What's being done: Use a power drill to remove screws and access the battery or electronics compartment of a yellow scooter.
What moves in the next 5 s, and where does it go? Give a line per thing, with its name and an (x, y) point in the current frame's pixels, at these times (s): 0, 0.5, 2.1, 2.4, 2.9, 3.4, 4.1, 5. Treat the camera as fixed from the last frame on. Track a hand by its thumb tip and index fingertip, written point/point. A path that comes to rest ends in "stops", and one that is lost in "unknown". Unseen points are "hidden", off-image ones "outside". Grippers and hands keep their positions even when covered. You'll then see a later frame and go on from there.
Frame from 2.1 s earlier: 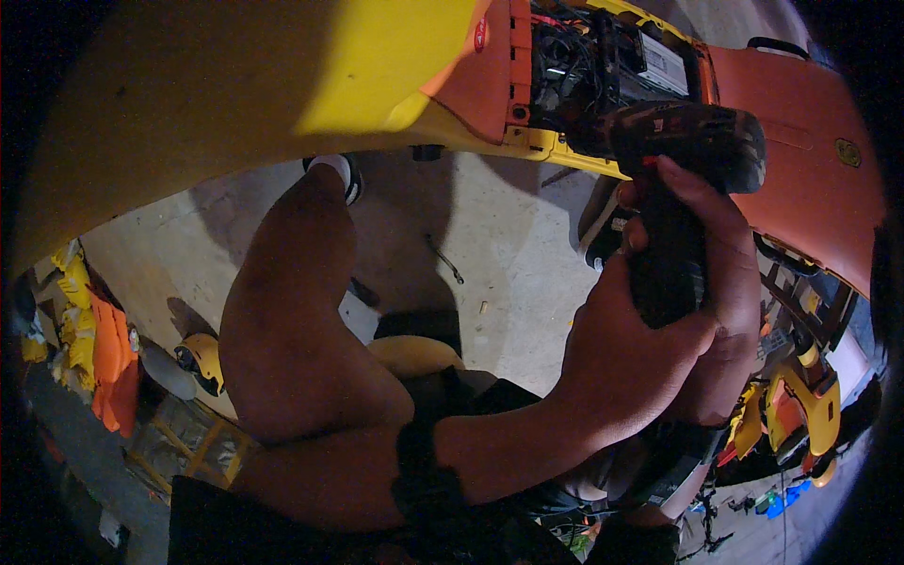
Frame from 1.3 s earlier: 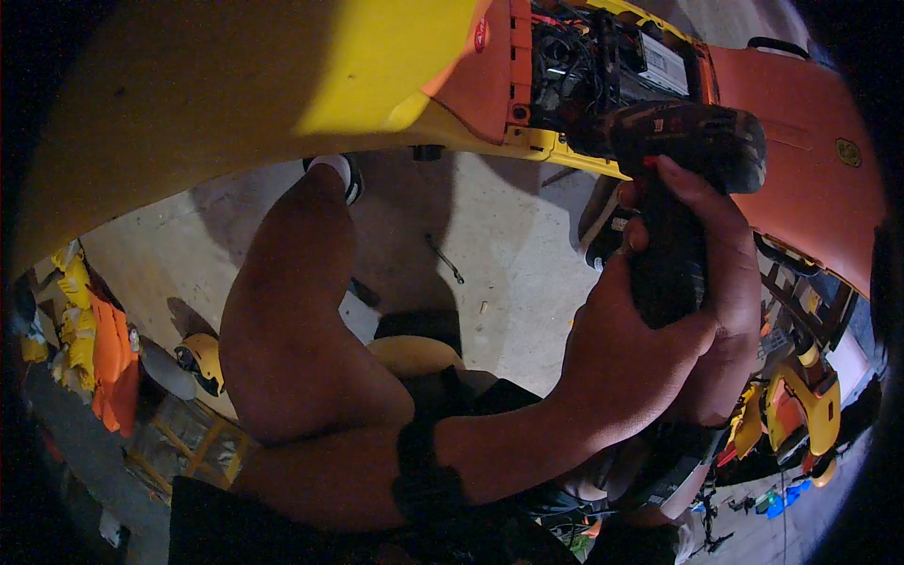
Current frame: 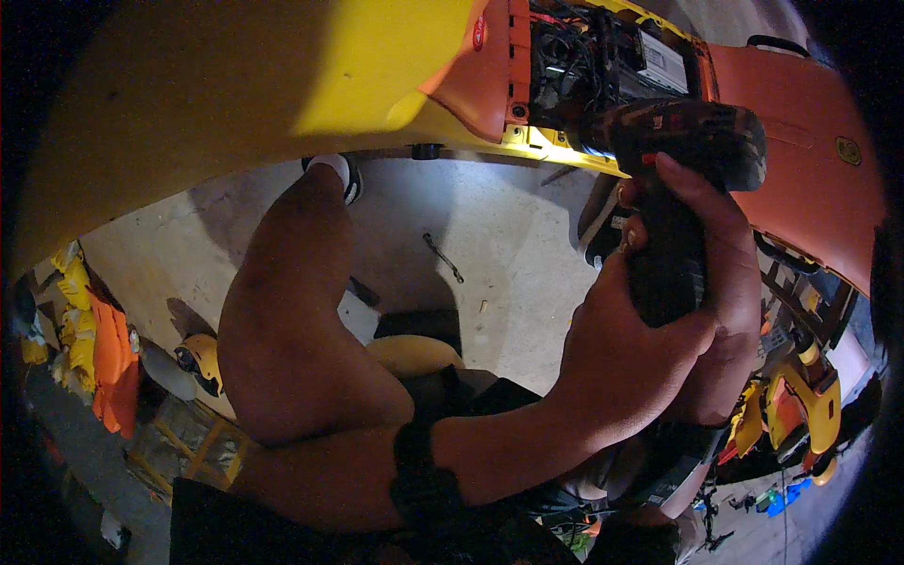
cordless power drill: (675, 164) (742, 186) (597, 271) (593, 248) (557, 295) (550, 312) (563, 286) (570, 160)
left hand: (703, 321)/(658, 256) (723, 359)/(706, 288) outside outside outside outside outside outside
right hand: (669, 159)/(650, 158) (754, 208)/(725, 177) (496, 376)/(506, 308) (513, 384)/(545, 280) (547, 396)/(602, 234) (578, 366)/(612, 246) (542, 377)/(608, 190) (587, 306)/(686, 173)

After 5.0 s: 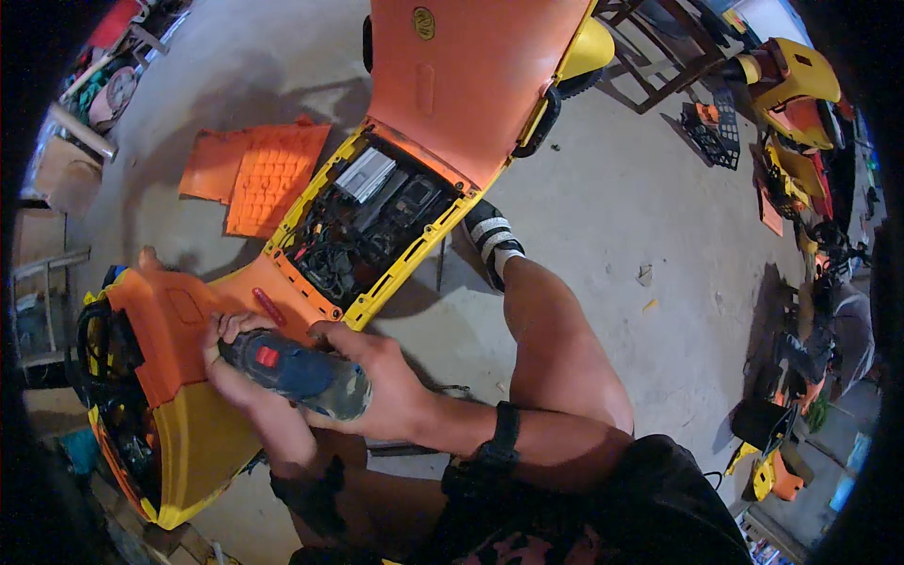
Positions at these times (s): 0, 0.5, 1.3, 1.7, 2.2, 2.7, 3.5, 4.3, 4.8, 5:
cordless power drill: (294, 370) (295, 393) (322, 370) (320, 372) (319, 358) (310, 363) (298, 379) (289, 371) (340, 361) (340, 358)
left hand: (211, 320)/(213, 335) (230, 345)/(234, 354) (225, 319)/(228, 322) (222, 323)/(228, 330) (209, 332)/(219, 348) (206, 345)/(210, 342) (183, 357)/(189, 365) (177, 365)/(194, 315) (223, 525)/(235, 490) (335, 552)/(348, 536)
right hand: (308, 415)/(307, 330) (320, 451)/(254, 338) (339, 430)/(267, 325) (336, 431)/(259, 332) (331, 431)/(300, 376) (328, 433)/(311, 398) (346, 441)/(313, 403) (340, 426)/(318, 412) (406, 367)/(370, 373) (393, 365)/(362, 364)

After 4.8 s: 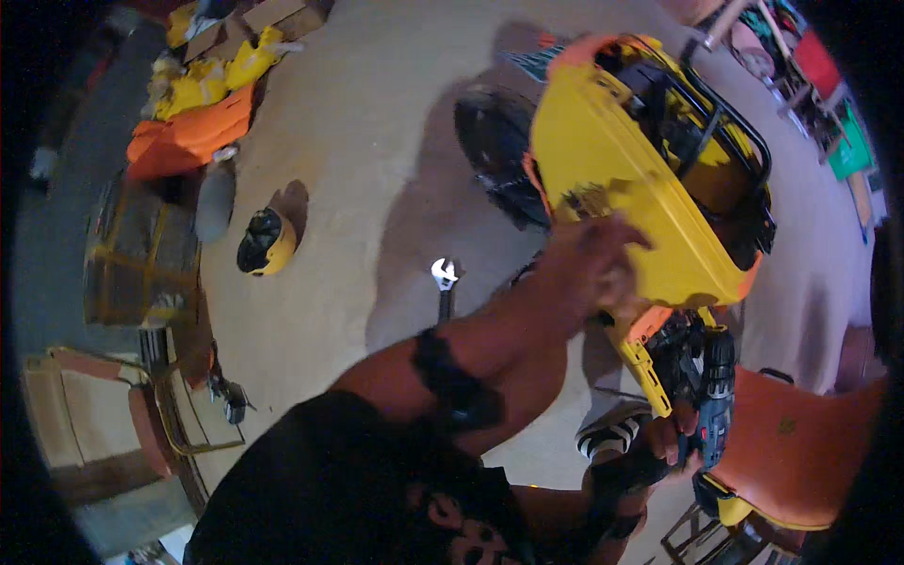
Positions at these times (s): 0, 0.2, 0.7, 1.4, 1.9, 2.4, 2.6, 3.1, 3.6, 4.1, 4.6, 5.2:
cordless power drill: (710, 417) (712, 417) (659, 381) (653, 443) (627, 428) (632, 446) (630, 455) (626, 451) (613, 435) (612, 435) (571, 473) (414, 472)
yellow helmet with black lining: (266, 242) (266, 242) (266, 242) (255, 246) (345, 300) (369, 326) stops
left hand: (617, 221)/(637, 259) (387, 253)/(402, 272) (299, 329)/(299, 327) (281, 265)/(274, 261) (346, 355)/(343, 342) (359, 380)/(358, 365) (362, 371)/(358, 365) (382, 355)/(380, 353) (378, 354)/(375, 352) (375, 349)/(373, 347) (372, 323)/(371, 323) (359, 357)/(370, 358)
right hand: (710, 461)/(704, 436) (708, 452)/(702, 426) (657, 403)/(649, 385) (646, 438)/(639, 432) (622, 437)/(616, 416) (625, 462)/(620, 443) (625, 474)/(619, 452) (623, 468)/(618, 442) (606, 450)/(603, 428) (608, 450)/(606, 424) (523, 492)/(548, 448) (394, 495)/(439, 453)

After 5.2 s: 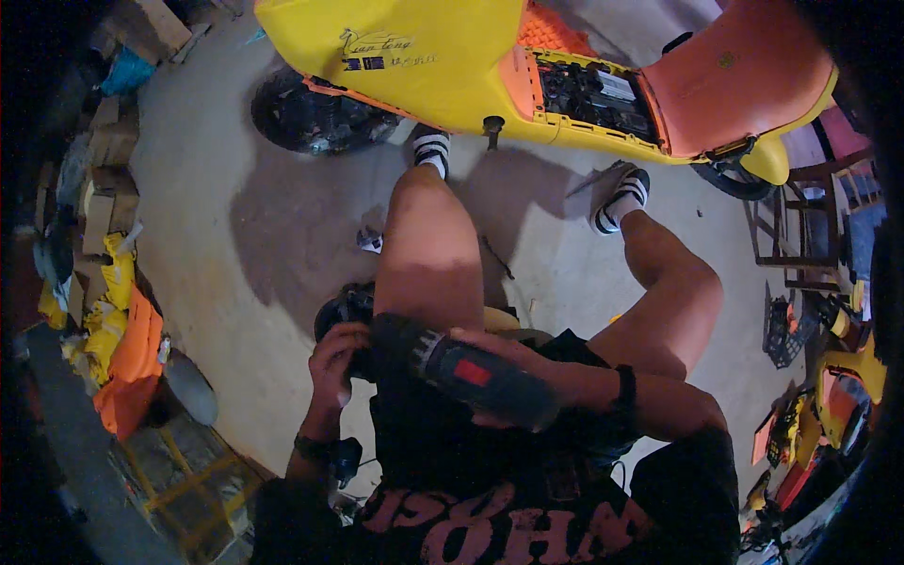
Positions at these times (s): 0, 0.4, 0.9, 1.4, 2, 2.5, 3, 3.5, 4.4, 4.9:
cordless power drill: (463, 374) (455, 366) (548, 249) (564, 224) (568, 170) (571, 142) (517, 246) (455, 381) (488, 302) (505, 300)
left hand: (349, 344)/(361, 337) (369, 347)/(372, 333) (474, 423)/(484, 401) (491, 442)/(506, 434) (516, 384)/(498, 389) (537, 358)/(525, 362) (365, 337)/(372, 331) (361, 398)/(373, 390) (377, 339)/(387, 347) (438, 411)/(442, 400)
right hand: (478, 419)/(457, 329) (483, 421)/(442, 342) (525, 305)/(526, 209) (540, 273)/(546, 190) (538, 216)/(539, 144) (542, 179)/(527, 157) (494, 302)/(509, 204) (493, 428)/(437, 351) (483, 357)/(472, 257) (506, 357)/(489, 261)

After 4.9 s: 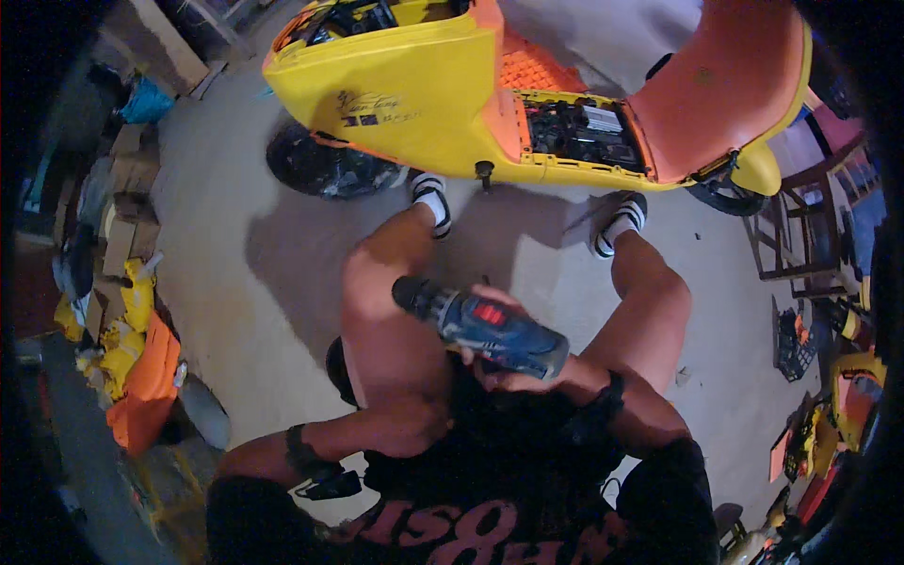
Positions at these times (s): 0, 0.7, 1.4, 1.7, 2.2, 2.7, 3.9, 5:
cordless power drill: (484, 331) (493, 292) (448, 280) (462, 274) (498, 229) (494, 204) (653, 386) (638, 376)
left hand: (432, 434)/(436, 425) (441, 365)/(449, 368) (398, 410)/(399, 400) (371, 428)/(374, 418) (362, 353)/(342, 359) (389, 280)/(372, 295) (517, 442)/(513, 429) (493, 452)/(491, 439)
right hand: (487, 381)/(470, 296) (485, 342)/(486, 251) (450, 331)/(437, 299) (458, 323)/(447, 297) (489, 265)/(475, 248) (487, 239)/(485, 174) (616, 413)/(665, 365) (605, 413)/(658, 355)

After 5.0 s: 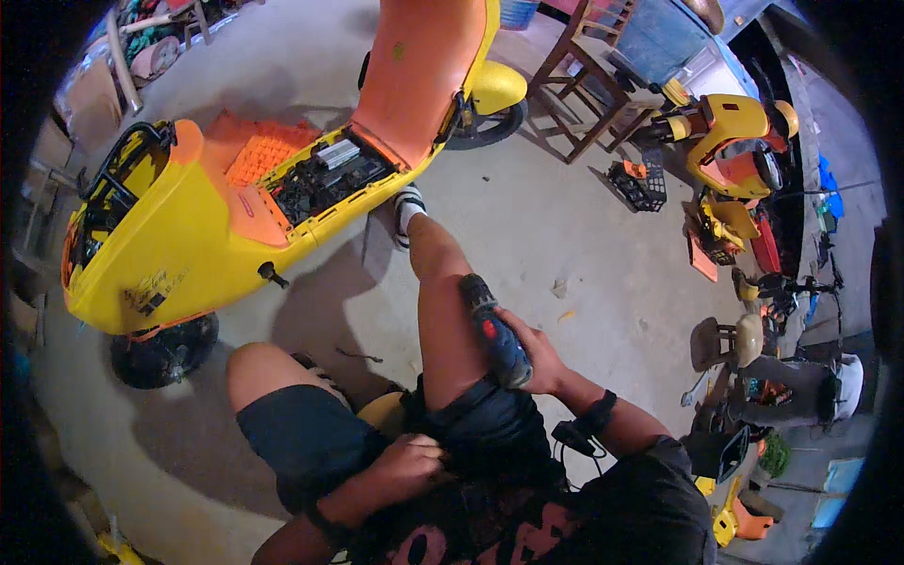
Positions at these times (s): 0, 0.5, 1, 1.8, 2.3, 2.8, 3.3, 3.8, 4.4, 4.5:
cordless power drill: (496, 335) (494, 331) (492, 334) (501, 326) (496, 321) (493, 324) (480, 328) (477, 325) (491, 324) (495, 324)
left hand: (445, 479)/(435, 471) (451, 471)/(434, 464) (450, 480)/(439, 475) (444, 471)/(443, 468) (444, 472)/(448, 467) (445, 437)/(440, 418) (454, 457)/(452, 452) (469, 470)/(471, 463) (462, 435)/(459, 425) (457, 438)/(450, 429)
right hand: (496, 381)/(497, 306) (495, 378)/(496, 304) (492, 380)/(490, 305) (497, 367)/(503, 300) (490, 368)/(496, 297) (489, 368)/(494, 301) (481, 373)/(482, 304) (478, 375)/(479, 303) (490, 364)/(494, 296) (494, 363)/(501, 296)

